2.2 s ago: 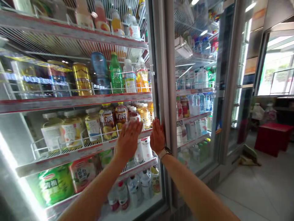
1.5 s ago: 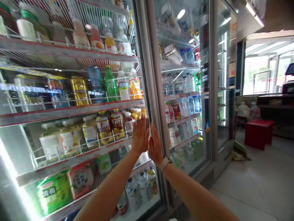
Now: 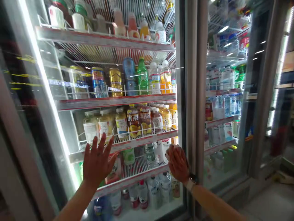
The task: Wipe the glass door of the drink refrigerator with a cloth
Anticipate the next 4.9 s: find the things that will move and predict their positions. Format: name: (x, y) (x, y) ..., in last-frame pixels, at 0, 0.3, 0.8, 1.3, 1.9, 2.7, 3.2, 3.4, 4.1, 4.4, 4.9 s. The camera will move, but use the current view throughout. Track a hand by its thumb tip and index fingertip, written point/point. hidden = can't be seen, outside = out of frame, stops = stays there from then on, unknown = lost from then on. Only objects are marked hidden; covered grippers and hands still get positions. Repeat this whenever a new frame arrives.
small whitish wiping cloth: (174, 154) (145, 111) (132, 167) (88, 150) (82, 124) (75, 164) (90, 179) (97, 179) (107, 189) (87, 129) (108, 183)
left hand: (116, 152)/(113, 140) (117, 153)/(114, 140) (73, 157)/(52, 144) (73, 165)/(53, 147) (71, 165)/(53, 148) (55, 184)/(14, 173) (50, 183)/(15, 170) (67, 166)/(44, 151) (67, 158)/(53, 143) (68, 158)/(53, 143) unknown
right hand: (170, 160)/(170, 150) (141, 121)/(140, 105) (127, 173)/(109, 172) (77, 164)/(56, 155) (75, 136)/(52, 122) (65, 179)/(35, 182) (79, 194)/(49, 202) (93, 190)/(65, 201) (106, 197)/(76, 207) (80, 141)/(56, 131) (106, 191)/(78, 197)

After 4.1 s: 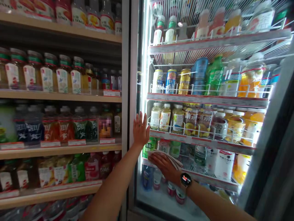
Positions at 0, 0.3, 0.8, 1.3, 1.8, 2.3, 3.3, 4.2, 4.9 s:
small whitish wiping cloth: (164, 158) (165, 112) (167, 154) (168, 125) (189, 119) (187, 156) (201, 161) (219, 171) (232, 161)
right hand: (162, 163)/(148, 157) (159, 118)/(151, 108) (164, 159)/(151, 152) (161, 133)/(154, 122) (182, 126)/(174, 115) (179, 161)/(169, 152) (195, 167)/(184, 159) (211, 173)/(200, 165) (224, 166)/(219, 154)

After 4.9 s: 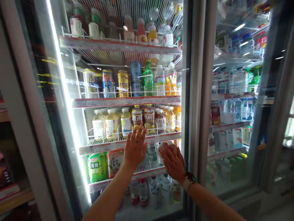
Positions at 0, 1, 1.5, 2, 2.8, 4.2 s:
small whitish wiping cloth: (169, 153) (184, 161) (185, 103) (181, 162) (183, 150) (156, 107)
left hand: (145, 141)/(146, 130) (168, 138)/(169, 125) (168, 138)/(168, 125) (167, 139)/(168, 126) (167, 138)/(168, 125) (138, 136)/(132, 123)
right hand: (165, 160)/(160, 151) (178, 165)/(178, 155) (177, 111)/(181, 98) (175, 167)/(176, 157) (176, 158)/(178, 147) (151, 116)/(147, 103)

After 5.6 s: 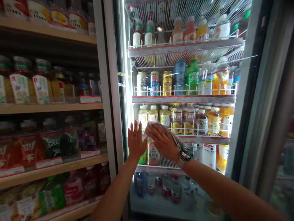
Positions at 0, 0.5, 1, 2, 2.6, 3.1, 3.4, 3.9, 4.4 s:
small whitish wiping cloth: (160, 133) (158, 153) (141, 124) (138, 127) (139, 126) (130, 138) (134, 103) (130, 166) (142, 108)
left hand: (147, 136)/(141, 123) (134, 135)/(127, 123) (135, 138)/(127, 125) (129, 139)/(126, 125) (149, 127)/(138, 118) (137, 137)/(127, 130) (142, 106)/(133, 95) (136, 168)/(128, 164) (150, 113)/(144, 100)
right hand: (153, 141)/(146, 131) (152, 160)/(141, 156) (134, 131)/(127, 122) (134, 141)/(136, 123) (158, 130)/(156, 118) stops

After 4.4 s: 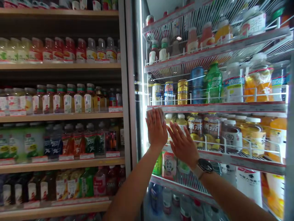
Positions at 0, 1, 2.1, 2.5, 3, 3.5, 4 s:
small whitish wiping cloth: (155, 117) (158, 122) (158, 117) (157, 147) (155, 138) (162, 142) (155, 134)
left hand: (163, 122)/(157, 110) (165, 130)/(162, 116) (166, 123)/(161, 110) (166, 154)/(162, 142) (162, 145)/(158, 133) (170, 152)/(168, 139) (159, 140)/(160, 128)

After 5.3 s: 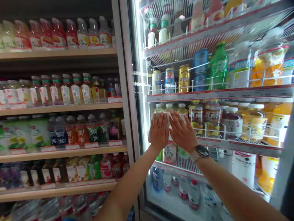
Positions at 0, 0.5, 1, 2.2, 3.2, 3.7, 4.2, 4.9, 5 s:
small whitish wiping cloth: (161, 121) (165, 156) (161, 120) (163, 148) (161, 127) (159, 138) (161, 134) (156, 108) (158, 116)
left hand: (168, 127)/(166, 115) (165, 161)/(173, 156) (168, 128)/(167, 114) (167, 155)/(170, 145) (168, 136)/(168, 124) (161, 144)/(169, 136) (167, 143)/(169, 132) (165, 116)/(163, 101) (166, 125)/(164, 111)

